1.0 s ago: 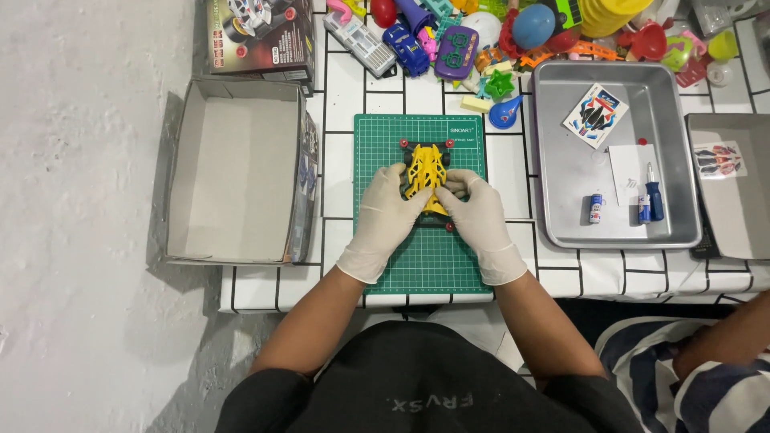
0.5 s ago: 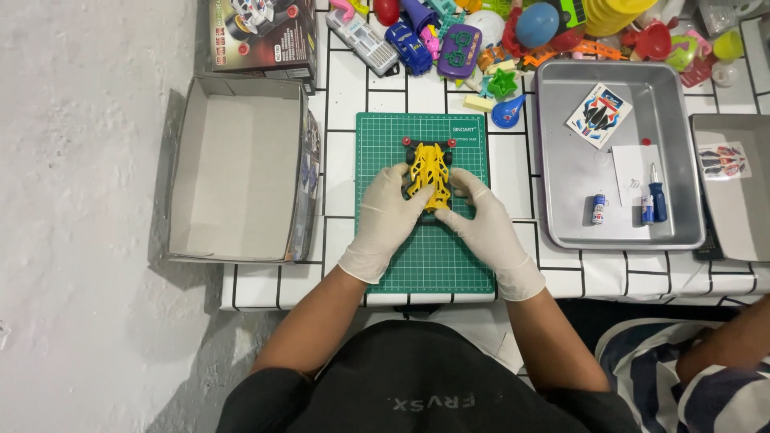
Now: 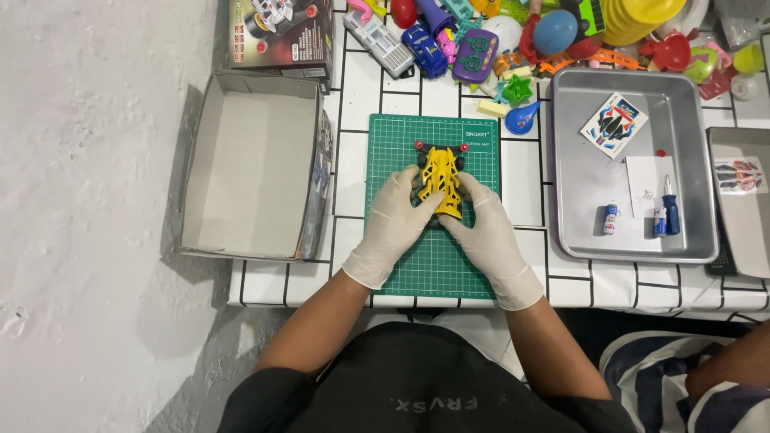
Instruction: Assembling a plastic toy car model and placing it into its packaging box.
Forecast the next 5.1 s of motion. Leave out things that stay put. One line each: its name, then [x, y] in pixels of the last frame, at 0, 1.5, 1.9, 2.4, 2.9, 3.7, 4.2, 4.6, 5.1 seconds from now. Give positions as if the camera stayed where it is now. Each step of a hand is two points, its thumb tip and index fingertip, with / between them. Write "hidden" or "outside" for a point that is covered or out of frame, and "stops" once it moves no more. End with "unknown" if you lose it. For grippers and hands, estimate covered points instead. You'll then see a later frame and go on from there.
yellow toy car: [439, 183] [440, 185] [442, 185] [346, 148] [253, 163] [248, 180] [250, 182] [350, 184] [426, 199]
grey cardboard box base: [253, 168] [253, 168] [253, 168] [253, 168] [253, 168] [255, 167] [260, 166] [359, 166] [439, 182]
left hand: [444, 194]/[418, 172] [434, 222]/[434, 172] [433, 221]/[439, 177] [340, 204]/[322, 132] [242, 206]/[228, 143] [220, 212]/[219, 153] [206, 154]/[181, 125] [319, 166]/[303, 128] [397, 178]/[391, 162]
right hand: [438, 219]/[458, 175] [443, 221]/[454, 179] [445, 223]/[451, 184] [356, 205]/[359, 145] [254, 206]/[250, 152] [290, 172]/[323, 187] [304, 170]/[320, 192] [410, 170]/[428, 200] [479, 192]/[487, 212]

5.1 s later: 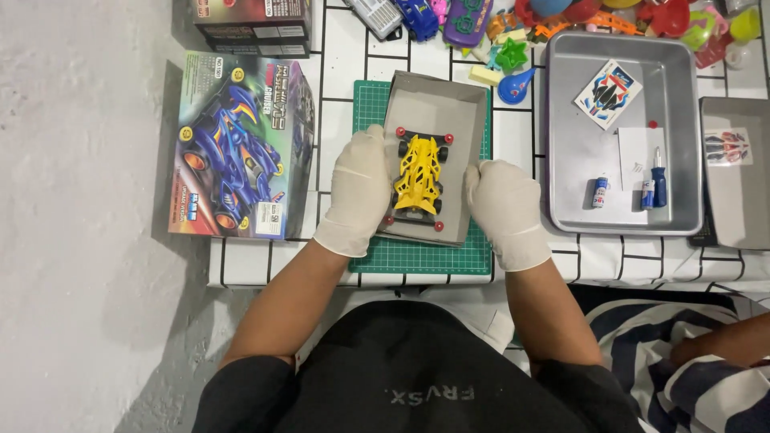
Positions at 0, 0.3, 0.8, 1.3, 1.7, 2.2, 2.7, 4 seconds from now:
yellow toy car: [417, 176] [425, 175] [438, 176] [355, 164] [364, 169] [382, 173] [386, 180] [386, 180]
grey cardboard box base: [431, 158] [437, 157] [450, 157] [363, 135] [371, 148] [389, 158] [391, 163] [435, 239]
box lid with white race car print and grey inside: hidden hidden hidden [460, 166] [460, 166] [460, 166] [495, 180] [465, 100]
left hand: [387, 152]/[380, 136] [391, 151]/[385, 135] [406, 147]/[399, 131] [302, 124]/[304, 113] [315, 137]/[320, 127] [338, 150]/[339, 142] [342, 160]/[335, 124] [443, 197]/[405, 134]
right hand: [473, 168]/[480, 188] [481, 171]/[492, 169] [499, 167]/[502, 174] [417, 153]/[423, 152] [422, 166]/[422, 163] [432, 174]/[436, 171] [440, 211]/[442, 181] [520, 213]/[535, 173]

